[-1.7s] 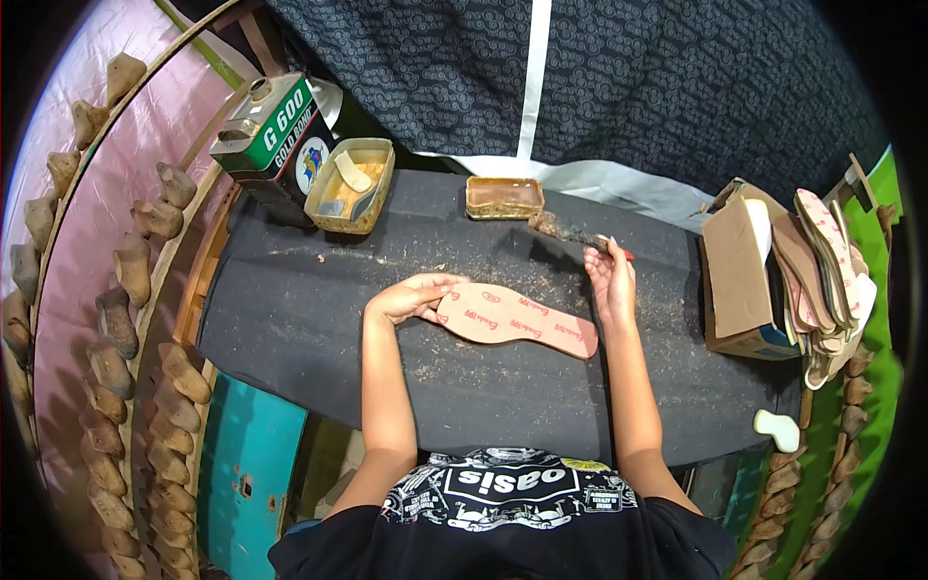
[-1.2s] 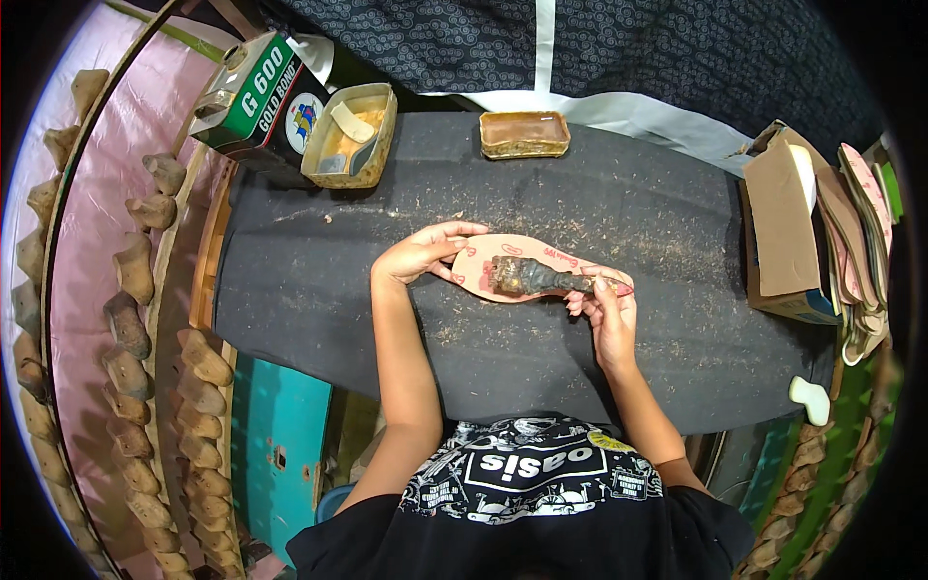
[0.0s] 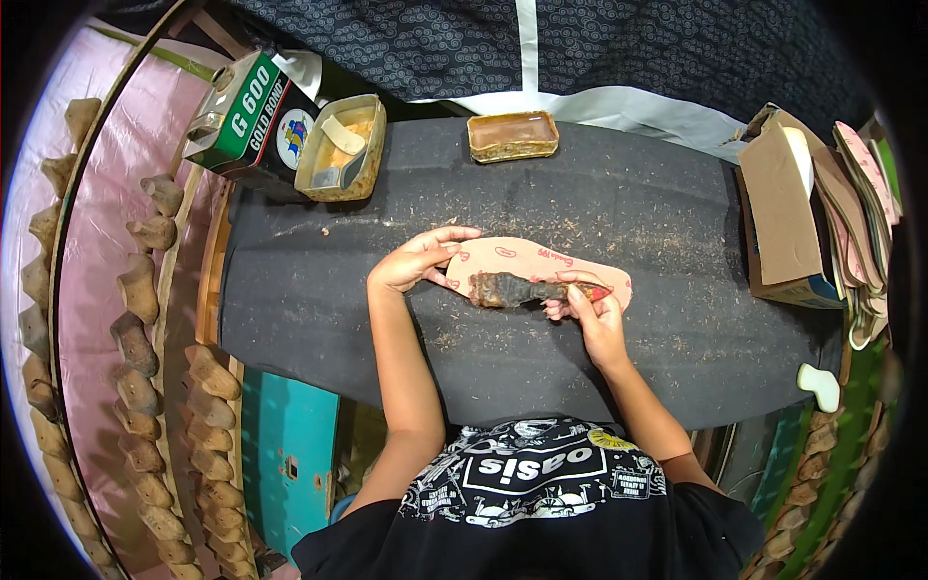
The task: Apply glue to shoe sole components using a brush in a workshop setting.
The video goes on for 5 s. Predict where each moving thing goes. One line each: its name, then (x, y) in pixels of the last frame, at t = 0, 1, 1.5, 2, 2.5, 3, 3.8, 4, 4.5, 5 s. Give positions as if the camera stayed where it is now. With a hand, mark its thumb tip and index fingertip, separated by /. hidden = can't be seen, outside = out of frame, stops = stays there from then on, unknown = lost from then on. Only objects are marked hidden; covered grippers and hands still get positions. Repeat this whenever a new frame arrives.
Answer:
glue brush with red handle: (534, 290) (554, 278) (533, 278) (610, 277) (535, 272) (574, 262) (581, 262) (549, 262) (603, 259) (563, 260)
right hand: (572, 290)/(561, 281) (594, 270)/(581, 268) (575, 284)/(566, 270) (649, 265)/(642, 265) (573, 282)/(566, 266) (619, 265)/(611, 256) (623, 265)/(616, 256) (583, 279)/(580, 262) (639, 257)/(634, 252) (596, 270)/(592, 256)

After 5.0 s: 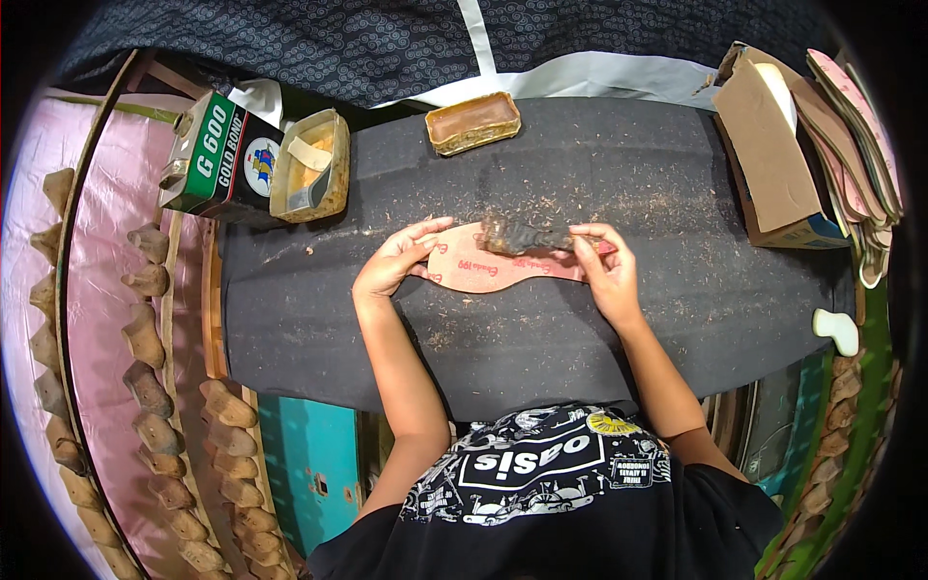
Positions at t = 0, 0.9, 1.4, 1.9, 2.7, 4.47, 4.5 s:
pink printed shoe insole: (519, 258) (519, 254) (489, 241) (492, 230) (504, 205) stops
glue brush with red handle: (542, 239) (592, 237) (587, 163) (486, 69) (567, 94) (561, 235) (568, 235)
left hand: (436, 242)/(449, 223) (436, 237)/(448, 222) (402, 224)/(411, 206) (396, 209)/(410, 191) (404, 190)/(431, 170) (385, 201)/(438, 168) (385, 202)/(438, 168)
right hand: (578, 244)/(573, 231) (629, 219)/(622, 220) (629, 157)/(623, 148) (486, 44)/(491, 40) (621, 83)/(609, 91) (597, 251)/(604, 230) (603, 249)/(611, 229)

